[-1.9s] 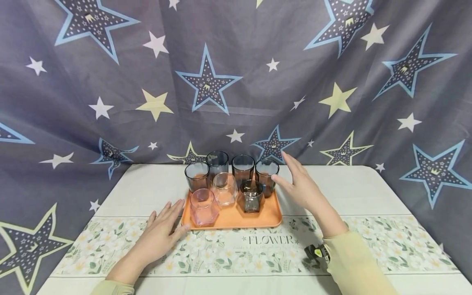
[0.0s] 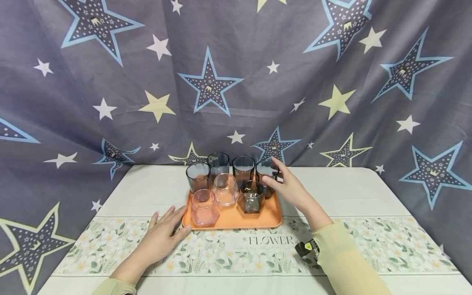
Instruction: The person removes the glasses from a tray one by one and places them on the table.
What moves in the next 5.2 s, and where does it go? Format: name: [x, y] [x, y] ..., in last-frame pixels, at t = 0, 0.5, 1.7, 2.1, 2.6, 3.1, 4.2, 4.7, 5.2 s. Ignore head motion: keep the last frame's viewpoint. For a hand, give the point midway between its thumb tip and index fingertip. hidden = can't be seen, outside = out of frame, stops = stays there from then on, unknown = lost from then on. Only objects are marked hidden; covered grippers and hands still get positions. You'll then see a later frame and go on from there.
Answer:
tall blue-gray glass: [267, 179] [267, 178] [279, 171] [285, 171] [290, 171] stops
right hand: [263, 166] [262, 167] [277, 158] [283, 158] [288, 159] [289, 160] [290, 152] [262, 149] [243, 156]

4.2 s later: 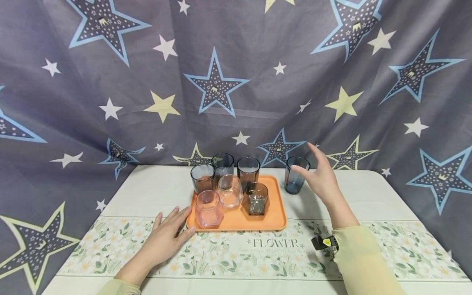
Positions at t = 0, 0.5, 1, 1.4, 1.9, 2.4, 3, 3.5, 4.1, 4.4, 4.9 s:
tall blue-gray glass: [249, 174] [249, 174] [249, 174] [249, 174] [248, 173] [248, 173] [257, 164] [280, 158] [315, 161] [328, 163] [333, 168]
right hand: [295, 153] [267, 151] [248, 158] [242, 162] [242, 164] [242, 165] [252, 153] [274, 145] [309, 148] [320, 150] [327, 154]

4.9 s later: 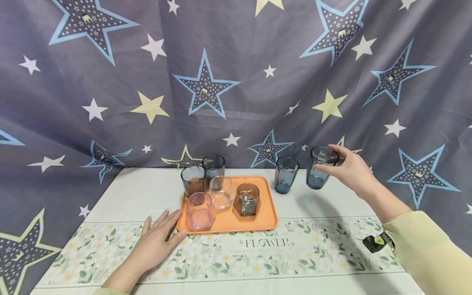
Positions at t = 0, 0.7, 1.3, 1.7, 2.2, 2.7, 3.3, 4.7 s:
tall blue-gray glass: [321, 168] [320, 170] [313, 173] [311, 175] stops
right hand: [316, 154] [316, 158] [308, 162] [305, 164] [305, 164] [304, 165] [304, 165] [278, 145]

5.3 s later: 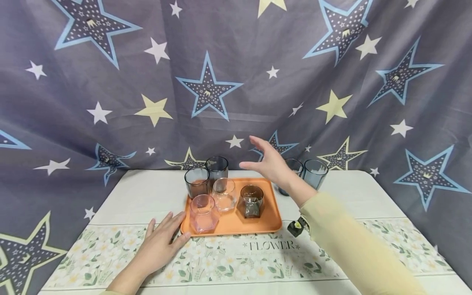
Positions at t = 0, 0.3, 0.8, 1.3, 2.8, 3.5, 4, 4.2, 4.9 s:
tall blue-gray glass: [218, 170] [218, 170] [218, 170] [218, 171] [235, 157] [267, 151] [295, 153] [309, 155] [344, 165]
right hand: [240, 150] [227, 153] [215, 161] [212, 164] [232, 146] [263, 139] [290, 139] [305, 141] [339, 151]

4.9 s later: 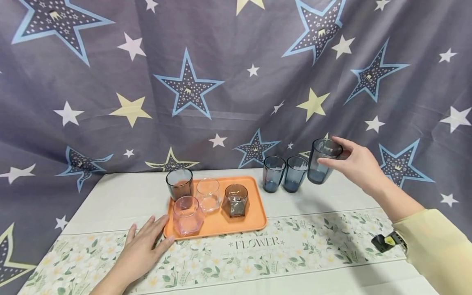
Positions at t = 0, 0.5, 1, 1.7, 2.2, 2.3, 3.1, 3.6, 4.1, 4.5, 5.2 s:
tall blue-gray glass: [323, 161] [330, 167] [325, 171] [319, 173] stops
right hand: [318, 148] [326, 154] [323, 159] [316, 163] [314, 162] [315, 162] [317, 156] [291, 145] [254, 146] [226, 151] [188, 164]

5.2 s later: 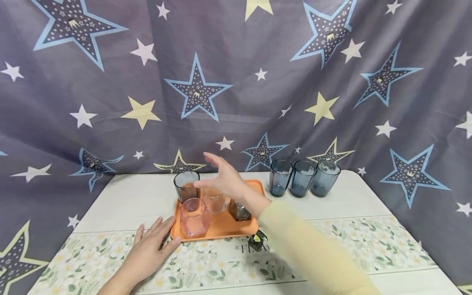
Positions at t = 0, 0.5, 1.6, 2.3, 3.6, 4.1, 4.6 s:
tall blue-gray glass: [187, 187] [187, 187] [187, 186] [191, 170] [285, 160] [315, 163] [337, 168]
right hand: [195, 167] [184, 174] [182, 177] [185, 157] [280, 145] [310, 148] [332, 153]

